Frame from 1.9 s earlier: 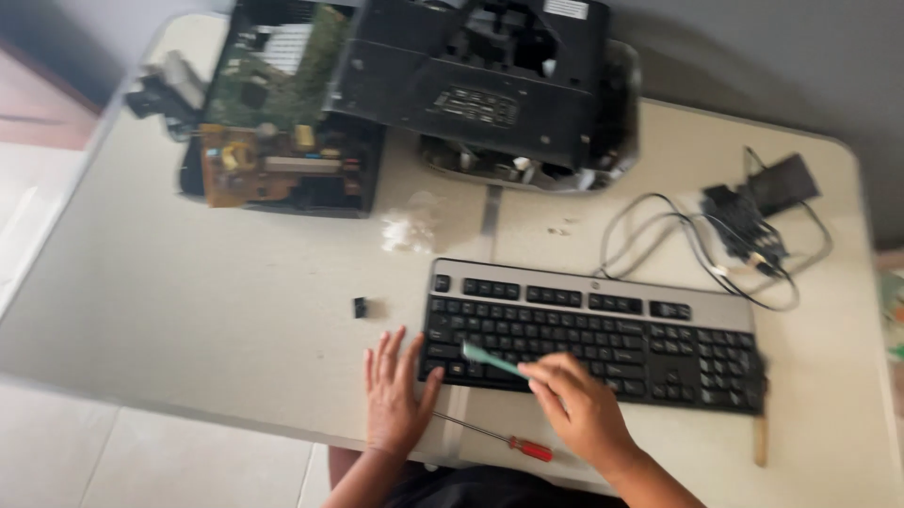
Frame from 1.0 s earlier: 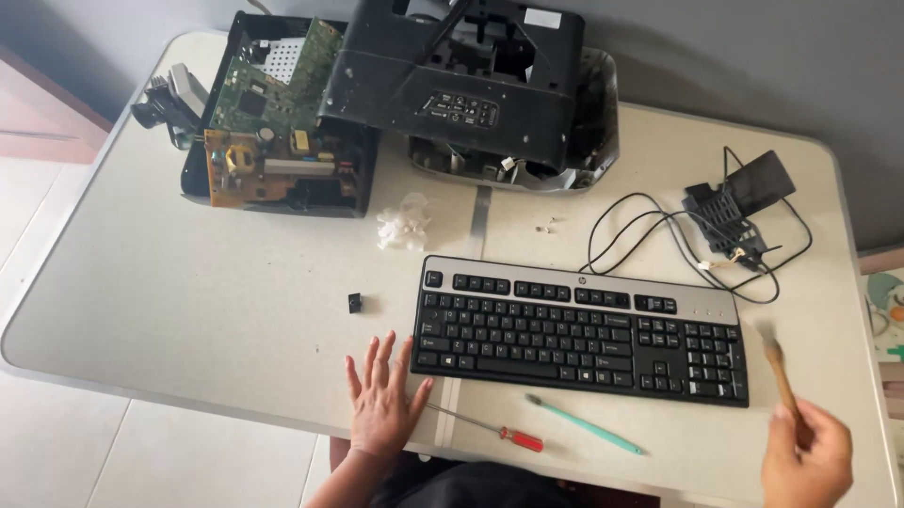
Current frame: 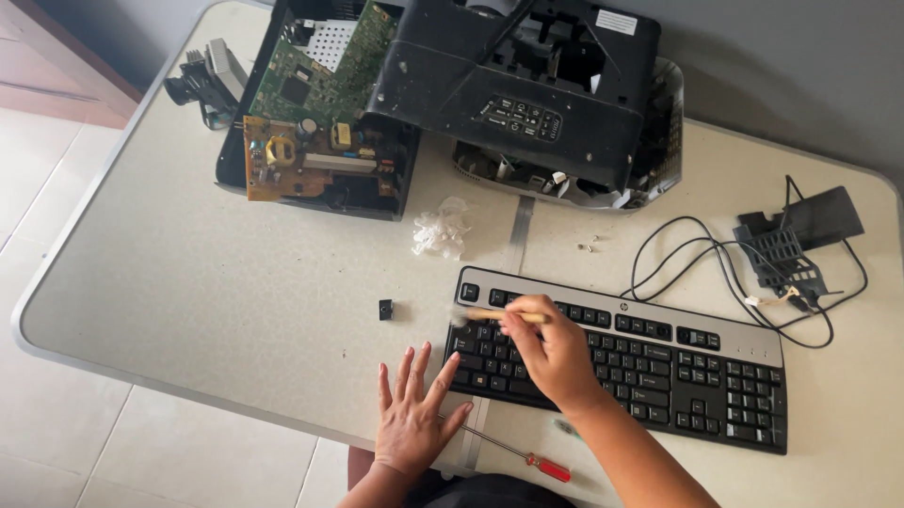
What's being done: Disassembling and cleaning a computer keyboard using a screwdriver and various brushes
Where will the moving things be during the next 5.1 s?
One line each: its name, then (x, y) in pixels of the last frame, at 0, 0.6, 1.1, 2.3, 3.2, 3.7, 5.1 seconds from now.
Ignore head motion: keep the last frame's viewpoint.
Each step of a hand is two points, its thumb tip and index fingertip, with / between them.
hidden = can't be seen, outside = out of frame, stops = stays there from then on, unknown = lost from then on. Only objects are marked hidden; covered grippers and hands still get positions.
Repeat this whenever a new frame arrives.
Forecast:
wooden-handled brush: (500, 315) (504, 323) (504, 334) (513, 341) (520, 339) stops
left hand: (470, 406)/(456, 356) (469, 405)/(436, 349) (476, 408)/(456, 352) stops
right hand: (509, 318)/(505, 314) (517, 323)/(509, 324) (503, 337)/(501, 331) (506, 339)/(504, 341) (517, 335)/(512, 332) (503, 339)/(495, 333) (509, 337)/(499, 331)

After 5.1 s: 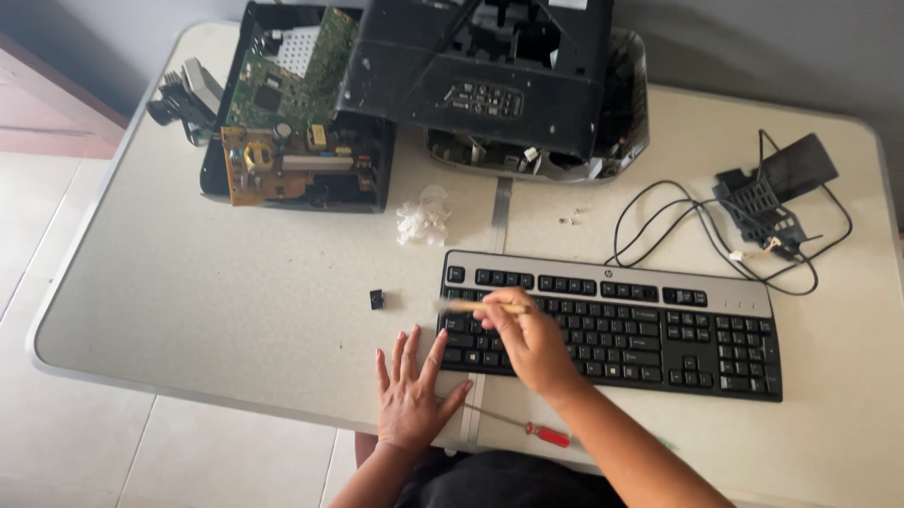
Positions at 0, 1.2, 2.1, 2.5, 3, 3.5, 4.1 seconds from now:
teal toothbrush: (658, 438) (658, 438) (658, 438) (636, 436) (707, 492) outside outside
wooden-handled brush: (483, 306) (686, 406) (722, 419) stops
black keycap: (376, 299) (382, 301) (550, 409) (576, 442) (567, 436) (571, 449) (583, 463)
left hand: (470, 385)/(442, 333) (389, 317)/(375, 287) (548, 428)/(533, 384) (580, 458)/(568, 411) (573, 457)/(557, 405) (573, 467)/(559, 420) (575, 474)/(574, 435)
right hand: (490, 310)/(481, 306) (721, 413)/(703, 406) (718, 426)/(720, 402) (611, 440)/(614, 415) (650, 465)/(640, 450) (648, 491)/(643, 463) (640, 502)/(630, 500)

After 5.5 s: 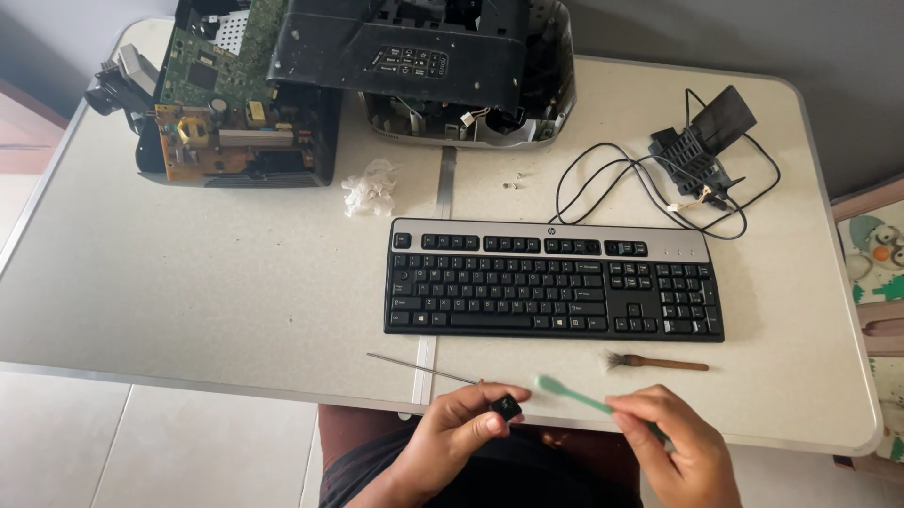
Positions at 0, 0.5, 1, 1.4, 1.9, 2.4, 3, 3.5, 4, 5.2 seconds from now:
teal toothbrush: (596, 404) (594, 397) (590, 411) (566, 415) (561, 410) (597, 396) (567, 412) (558, 408) (579, 387) (619, 382)
black keycap: (506, 408) (502, 410) (504, 393) (499, 387) (500, 384) (495, 385) (486, 379) (486, 383) (468, 365) (422, 329)
crumpled white tissue: (369, 193) (369, 193) (369, 193) (369, 193) (369, 193) (369, 193) (369, 193) (369, 193) (369, 193) (475, 296)
left hand: (505, 419)/(524, 395) (491, 407)/(526, 409) (519, 422)/(511, 374) (520, 404)/(503, 369) (519, 410)/(506, 363) (505, 411)/(501, 366) (470, 383)/(505, 364) (473, 380)/(511, 371) (483, 381)/(472, 353) (445, 338)/(416, 311)
right hand: (621, 419)/(606, 406) (614, 420)/(603, 398) (606, 428)/(593, 414) (587, 433)/(573, 415) (580, 430)/(564, 408) (613, 415)/(599, 398) (587, 434)/(575, 411) (577, 431)/(571, 409) (596, 399)/(591, 387) (504, 308)/(474, 295)

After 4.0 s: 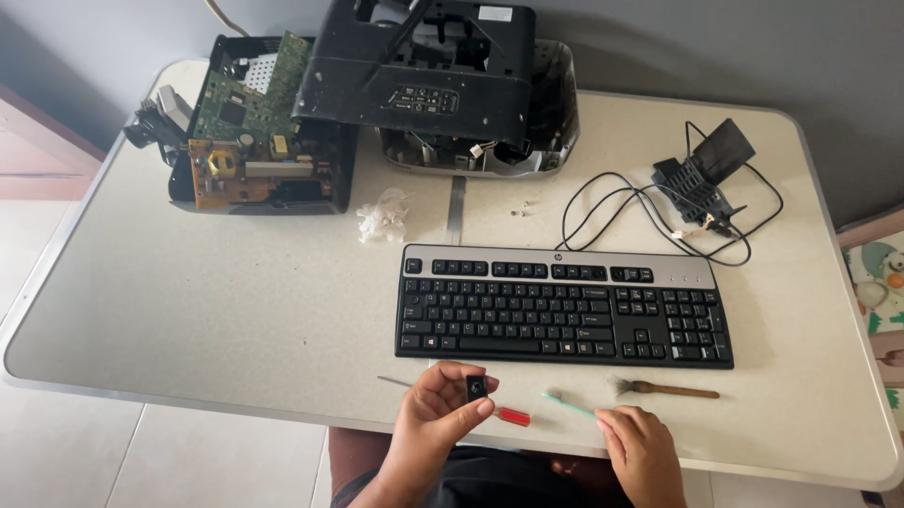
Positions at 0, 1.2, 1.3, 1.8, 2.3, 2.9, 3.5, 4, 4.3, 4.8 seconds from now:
teal toothbrush: (586, 412) (599, 386) stops
black keycap: (476, 388) (432, 352) (463, 364) (505, 410) (512, 412) (520, 422) (496, 405) (407, 367) (430, 364) (486, 404)
crumpled white tissue: (383, 219) (474, 313) (513, 346) (530, 384) (533, 390) (537, 392) (516, 365) (436, 216) (419, 227) (419, 227)
left hand: (491, 405)/(480, 376) (454, 361)/(426, 335) (485, 380)/(460, 351) (504, 420)/(503, 393) (501, 432)/(512, 394) (518, 424)/(522, 394) (509, 419)/(500, 384) (425, 382)/(401, 351) (448, 379)/(423, 350) (490, 424)/(480, 388)
right hand: (604, 425)/(599, 414) (510, 333)/(481, 319) (531, 369)/(507, 350) (515, 399)/(513, 387) (508, 410)/(509, 391) (518, 405)/(517, 395) (513, 388)/(505, 365) (437, 230)/(430, 190) (459, 300)/(449, 291) (491, 427)/(496, 398)

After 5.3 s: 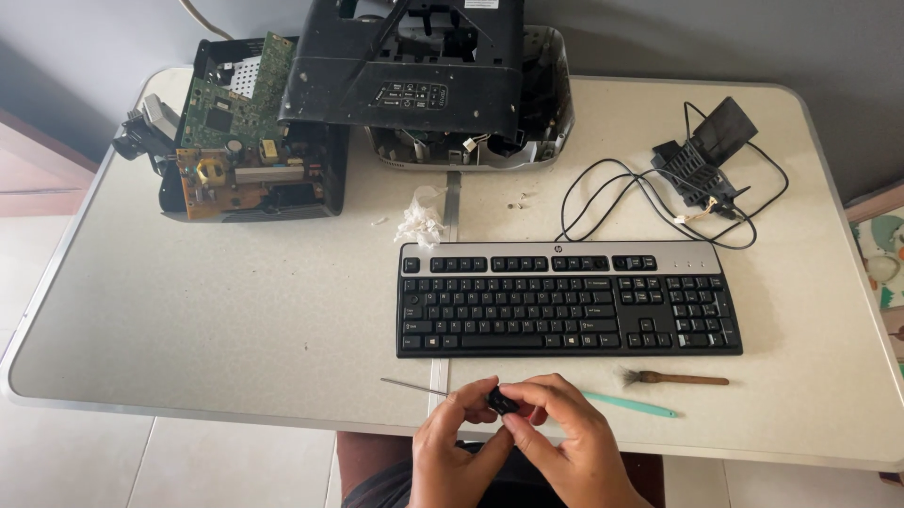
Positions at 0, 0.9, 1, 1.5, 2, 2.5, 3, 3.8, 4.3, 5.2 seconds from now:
black keycap: (501, 402) (429, 302) (413, 295) (418, 283) (438, 284) (424, 292) (421, 298) (409, 301) (406, 298) hidden
left hand: (505, 427)/(491, 381) (388, 315)/(389, 303) (389, 309)/(393, 300) (402, 309)/(398, 284) (404, 309)/(403, 286) (403, 313)/(386, 285) (390, 313)/(385, 287) (394, 313)/(398, 297) (392, 314)/(391, 295) (398, 313)/(402, 297)
right hand: (510, 420)/(502, 392) (437, 308)/(434, 292) (421, 300)/(417, 286) (423, 290)/(422, 275) (444, 290)/(443, 275) (429, 302)/(428, 286) (426, 307)/(422, 288) (412, 306)/(409, 294) (412, 304)/(412, 291) (424, 307)/(405, 290)

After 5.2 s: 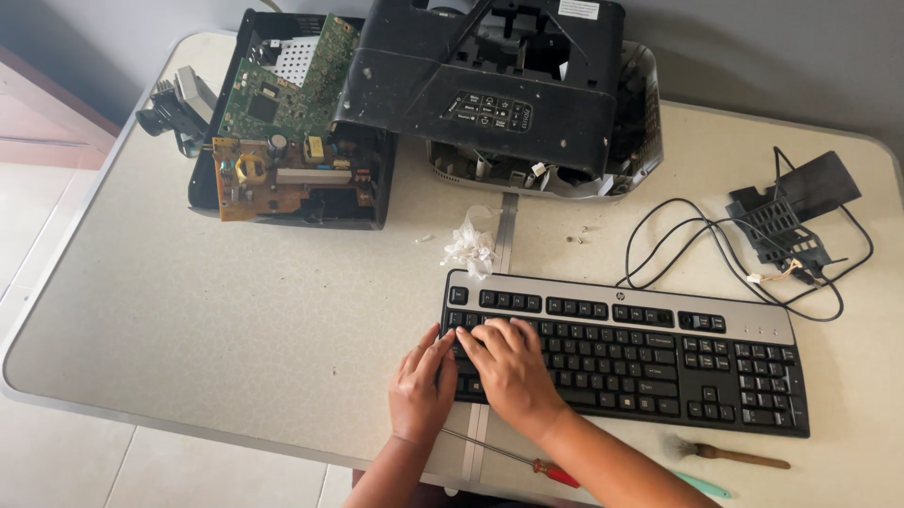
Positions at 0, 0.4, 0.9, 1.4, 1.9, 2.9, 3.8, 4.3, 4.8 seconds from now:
red-handled screwdriver: (517, 457) (517, 457) (517, 457) (517, 457) (531, 475) (616, 460) (593, 389) (586, 380) (577, 409)
left hand: (445, 353)/(452, 335) (451, 355)/(453, 337) (453, 354)/(453, 334) (462, 357)/(457, 337) (464, 361)/(461, 335) (485, 371)/(480, 336) (480, 372)/(479, 359) stops
right hand: (478, 352)/(458, 331) (472, 368)/(461, 336) (474, 363)/(461, 333) (588, 450)/(570, 422) (534, 477)/(536, 443) (617, 473)/(606, 441) (601, 399)/(587, 352) (591, 391)/(580, 353) (587, 412)/(557, 386)

